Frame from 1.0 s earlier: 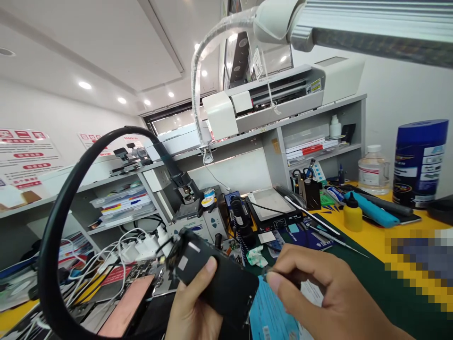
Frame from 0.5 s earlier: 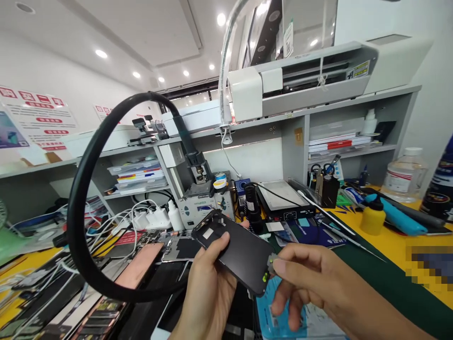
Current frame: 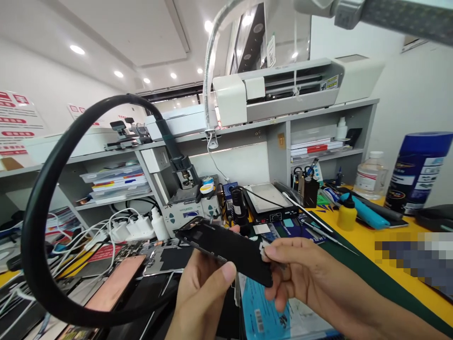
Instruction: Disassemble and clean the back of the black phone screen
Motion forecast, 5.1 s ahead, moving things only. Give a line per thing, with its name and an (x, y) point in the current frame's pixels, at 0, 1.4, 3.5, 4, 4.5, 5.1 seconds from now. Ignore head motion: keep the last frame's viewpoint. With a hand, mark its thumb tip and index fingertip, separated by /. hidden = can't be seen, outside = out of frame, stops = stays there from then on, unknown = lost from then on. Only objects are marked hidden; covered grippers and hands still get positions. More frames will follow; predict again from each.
black phone screen: (228, 250) (224, 249) (232, 254) (217, 246) (214, 266) (227, 283)
small metal razor blade: (265, 251) (275, 268) hidden hidden (281, 236) (288, 248)
left hand: (229, 256)/(224, 231) (219, 250)/(217, 231) (217, 254)/(209, 229) (235, 254)/(201, 237) (197, 237)/(233, 239) (229, 252)/(244, 267)
right hand: (262, 246)/(263, 265) (280, 271)/(275, 271) unknown

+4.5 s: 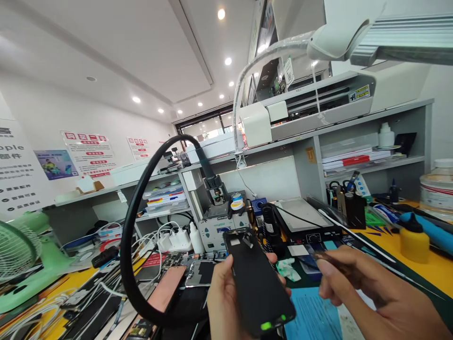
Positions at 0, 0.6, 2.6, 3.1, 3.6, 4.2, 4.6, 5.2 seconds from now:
black phone screen: (256, 280) (268, 301) outside outside (292, 335) (285, 311) (290, 312) (289, 311)
small metal razor blade: (322, 258) (331, 271) hidden hidden hidden (308, 272) (304, 276) (302, 276)
left hand: (238, 251)/(271, 256) (267, 270)/(285, 287) (295, 317)/(300, 324) (294, 315)/(299, 315) (288, 321)/(292, 297) (275, 283)/(275, 270) (279, 282)/(281, 300) (293, 287)/(297, 288)
right hand: (320, 268)/(321, 266) (331, 276)/(324, 283) unknown

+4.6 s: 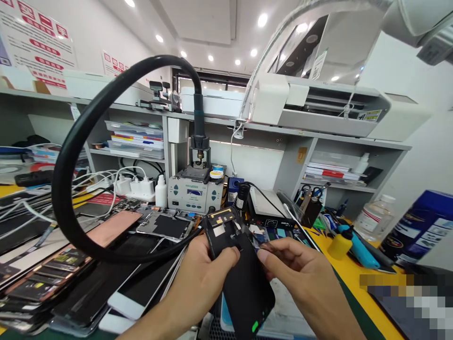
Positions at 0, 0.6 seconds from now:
left hand: (239, 247)/(235, 262) (252, 253)/(253, 255)

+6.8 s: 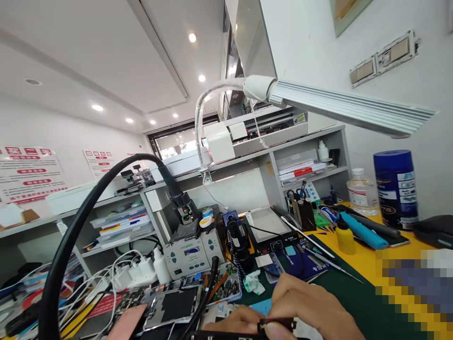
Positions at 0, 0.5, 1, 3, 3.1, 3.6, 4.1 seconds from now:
black phone screen: hidden hidden hidden (226, 296) (226, 295) (222, 291) (220, 280)
thin yellow-handled brush: hidden hidden hidden hidden hidden (304, 208) (304, 242)

